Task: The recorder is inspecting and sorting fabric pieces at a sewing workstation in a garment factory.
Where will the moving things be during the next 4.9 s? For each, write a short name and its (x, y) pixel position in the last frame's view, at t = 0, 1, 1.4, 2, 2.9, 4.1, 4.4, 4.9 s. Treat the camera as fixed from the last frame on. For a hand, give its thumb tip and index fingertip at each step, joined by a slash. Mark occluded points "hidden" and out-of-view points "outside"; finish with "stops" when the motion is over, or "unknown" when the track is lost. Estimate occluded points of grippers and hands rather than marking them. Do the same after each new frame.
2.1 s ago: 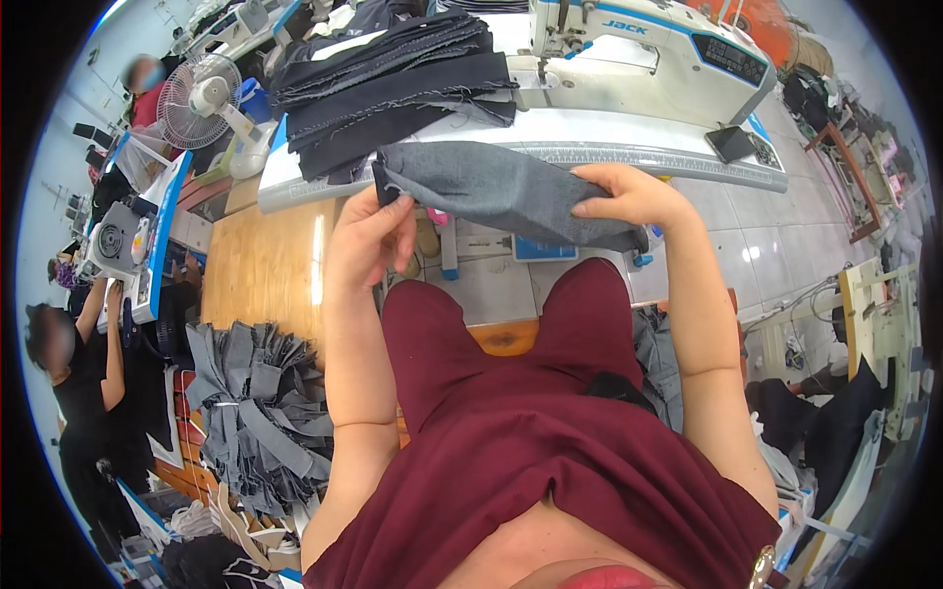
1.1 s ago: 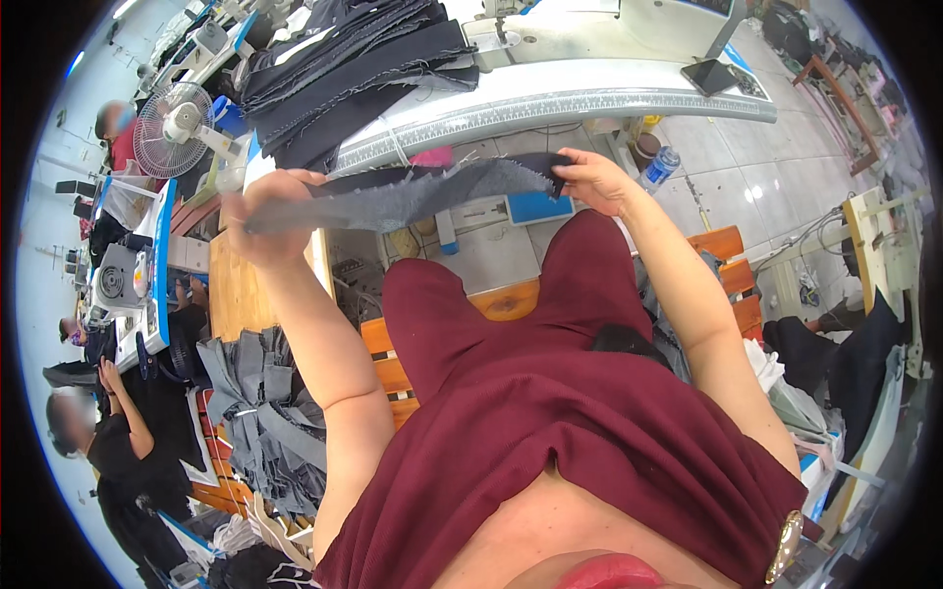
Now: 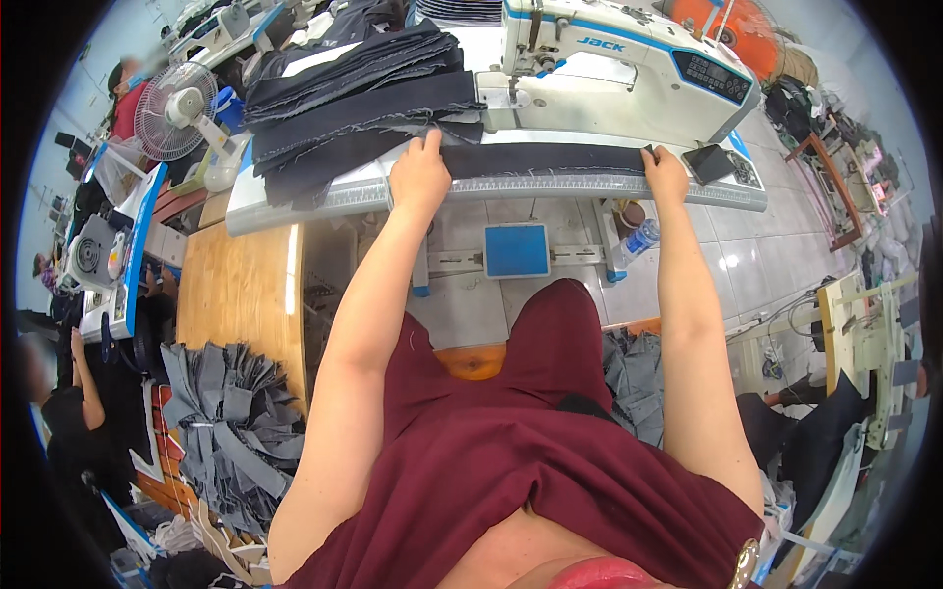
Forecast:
dark denim strip: (538, 159) (547, 169) (547, 167) (538, 165) (503, 148) (358, 100) stops
orange slatted wooden bench: (479, 371) (479, 371) (479, 371) (479, 371) (479, 371) (479, 371) (479, 371) (487, 390)
left hand: (439, 157)/(437, 139) (520, 215)/(528, 163) (512, 210)/(520, 159) (478, 217)/(489, 167) (375, 173)/(370, 164) (367, 250)/(375, 238) (411, 256)/(422, 245) (357, 351)/(356, 346)
right hand: (644, 152)/(656, 161) (521, 164)/(542, 135) (605, 170)/(635, 151) (586, 149)/(604, 132) (627, 125)/(621, 116) (682, 405)/(687, 401) (659, 404)/(667, 396) (587, 341)/(583, 322)

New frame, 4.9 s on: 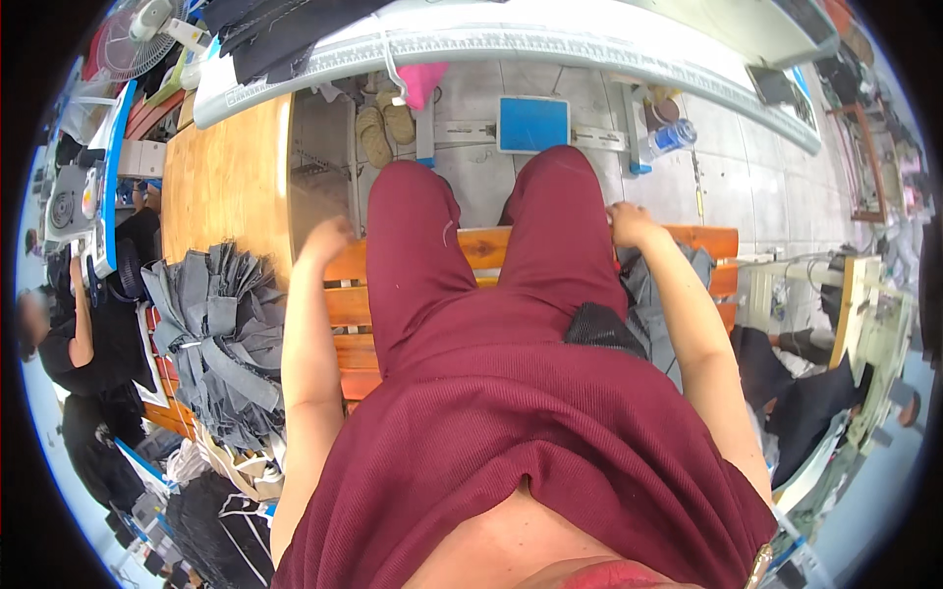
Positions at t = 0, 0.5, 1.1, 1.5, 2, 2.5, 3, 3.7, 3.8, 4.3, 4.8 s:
dark denim strip: hidden hidden hidden hidden hidden hidden hidden (668, 366) (672, 344) (646, 256) (504, 158)
orange slatted wooden bench: (494, 277) (535, 290) (525, 259) (484, 244) (471, 230) (485, 230) stops
left hand: (351, 235)/(349, 229) (385, 243)/(383, 252) (371, 207)/(372, 212) (365, 229)/(363, 232) (341, 192)/(339, 181) (371, 189)/(367, 185) (376, 215)/(374, 218) (455, 205)/(452, 210) (446, 187)/(445, 191) (543, 224)/(571, 172) (441, 180)/(471, 143)
right hand: (607, 235)/(605, 213) (607, 274)/(615, 272) (638, 244)/(642, 233) (574, 150)/(577, 143) (596, 207)/(605, 201) (569, 179)/(589, 186) (633, 205)/(631, 210) (690, 338)/(701, 337) (696, 336)/(712, 326) (664, 256)/(666, 238) (557, 189)/(564, 162)

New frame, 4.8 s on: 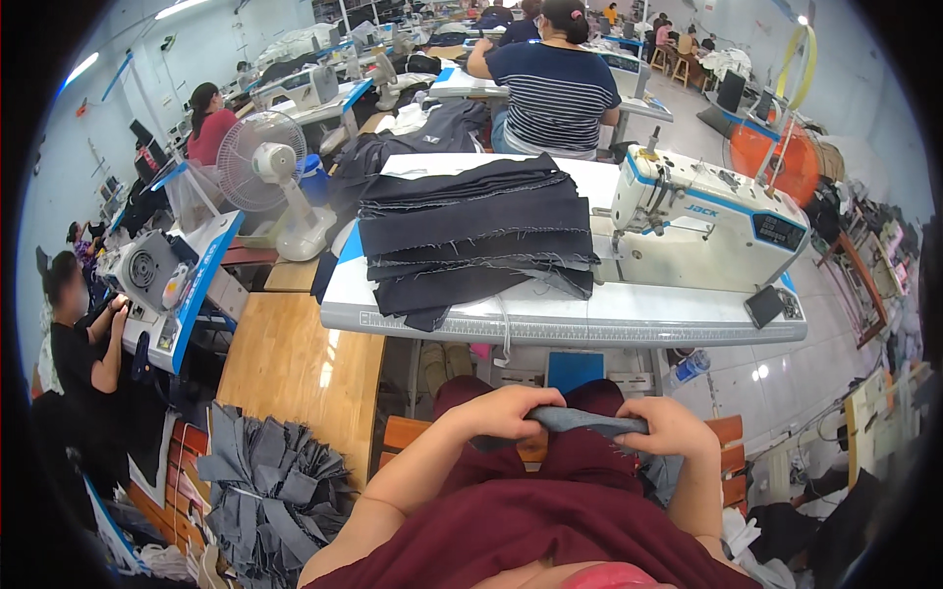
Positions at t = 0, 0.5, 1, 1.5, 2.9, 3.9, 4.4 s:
dark denim strip: (586, 423) (599, 435) (601, 450) (598, 453) (589, 440) (573, 423) (582, 422)
left hand: (541, 436)/(561, 410) (585, 450)/(587, 430) (585, 458)/(587, 446) (575, 453)/(580, 441) (574, 448)/(593, 423) (561, 414)/(568, 412) (567, 413)/(573, 412)
right hand: (621, 441)/(624, 422) (610, 454)/(613, 427) (615, 463)/(623, 454) (611, 474)/(611, 455) (613, 448)/(618, 441) (586, 484)/(578, 471) (600, 486)/(590, 469)

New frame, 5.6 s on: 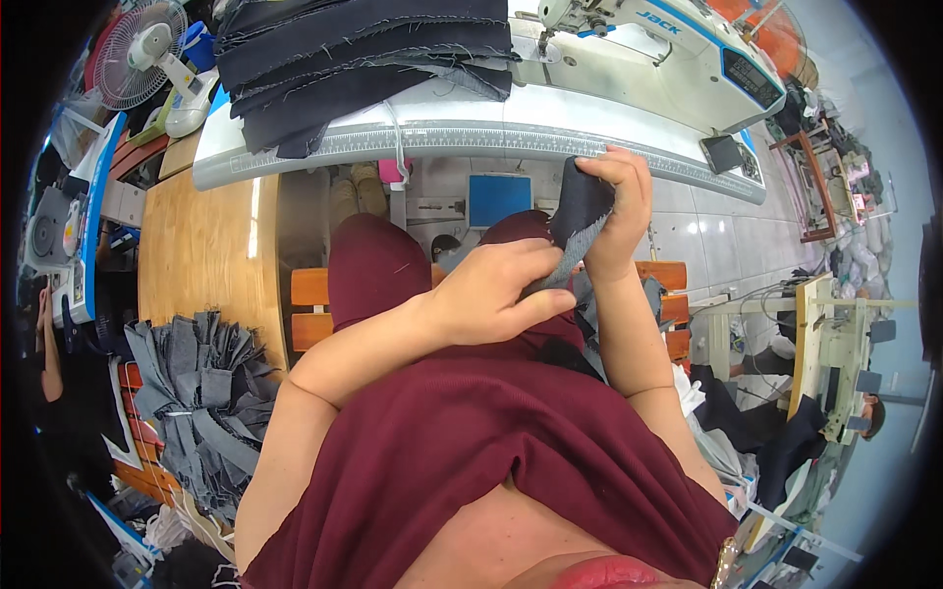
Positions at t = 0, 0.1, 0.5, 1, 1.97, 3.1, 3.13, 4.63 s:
dark denim strip: (578, 236) (566, 250) (542, 248) (544, 252) (548, 273) (530, 272) (529, 272) (541, 287)
left hand: (563, 303)/(551, 284) (543, 247)/(529, 242) (522, 212)/(505, 210) (525, 217)/(509, 222) (534, 241)/(519, 241) (516, 242)/(501, 241) (516, 241)/(500, 240) (522, 277)/(518, 263)
right hand: (575, 185)/(584, 165) (566, 193)/(579, 171) (538, 213)/(545, 188) (545, 203)/(550, 175) (558, 233)/(553, 212) (539, 229)/(531, 212) (538, 228)/(533, 211) (569, 284)/(542, 287)

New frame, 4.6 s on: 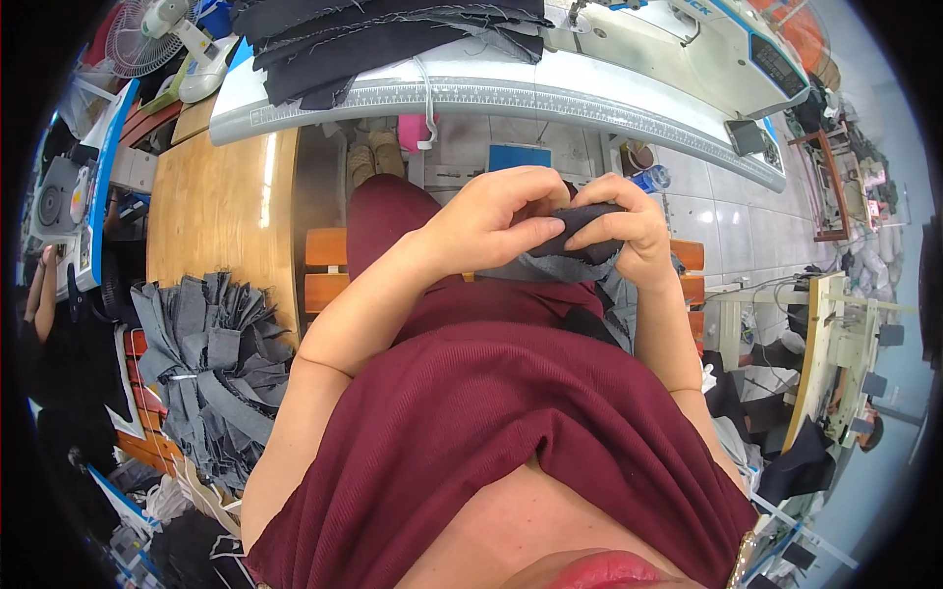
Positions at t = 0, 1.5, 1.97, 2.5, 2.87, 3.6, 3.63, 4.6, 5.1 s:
dark denim strip: (572, 244) (567, 189) (577, 194) (598, 236) (582, 214) (517, 190) (517, 192) (504, 210) (487, 208)
left hand: (554, 232)/(551, 218) (567, 237)/(555, 153) (548, 222)/(558, 181) (536, 246)/(583, 205) (540, 223)/(559, 203) (508, 167)/(515, 159) (507, 167)/(515, 159) (494, 182)/(504, 171) (463, 185)/(470, 170)
right hand: (599, 245)/(573, 244) (593, 195)/(593, 161) (605, 199)/(640, 143) (599, 217)/(641, 194) (611, 196)/(622, 172) (535, 228)/(519, 209) (533, 228)/(522, 209) (531, 250)/(500, 237) (495, 252)/(478, 228)

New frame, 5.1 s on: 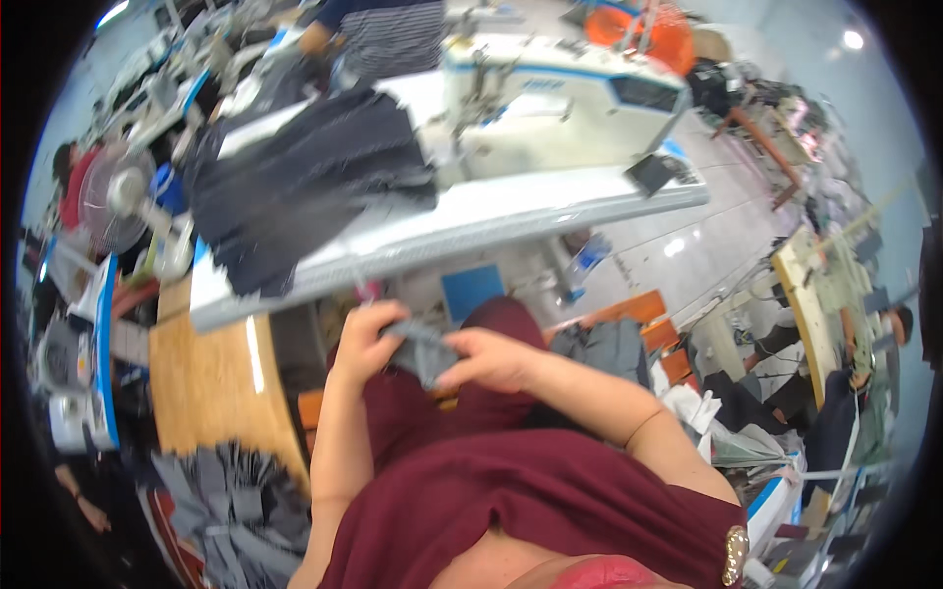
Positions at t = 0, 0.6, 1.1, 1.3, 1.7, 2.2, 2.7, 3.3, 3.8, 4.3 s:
dark denim strip: (424, 350) (451, 327) (445, 339) (443, 339) (440, 342) (456, 332) (511, 321) (495, 344) (499, 348) (498, 361)
left hand: (401, 336)/(403, 322) (429, 307)/(437, 293) (434, 316)/(440, 304) (432, 315)/(438, 303) (423, 321)/(433, 308) (428, 317)/(432, 303) (506, 365)/(496, 361) (477, 316)/(467, 319) (484, 323)/(477, 323) (474, 331)/(466, 328)
right hand: (439, 385)/(422, 369) (453, 386)/(448, 363) (457, 396)/(448, 374) (457, 398)/(447, 374) (452, 399)/(443, 376) (474, 376)/(458, 347) (500, 281)/(501, 260) (485, 311)/(483, 291) (493, 312)/(492, 297) (495, 327)/(485, 309)

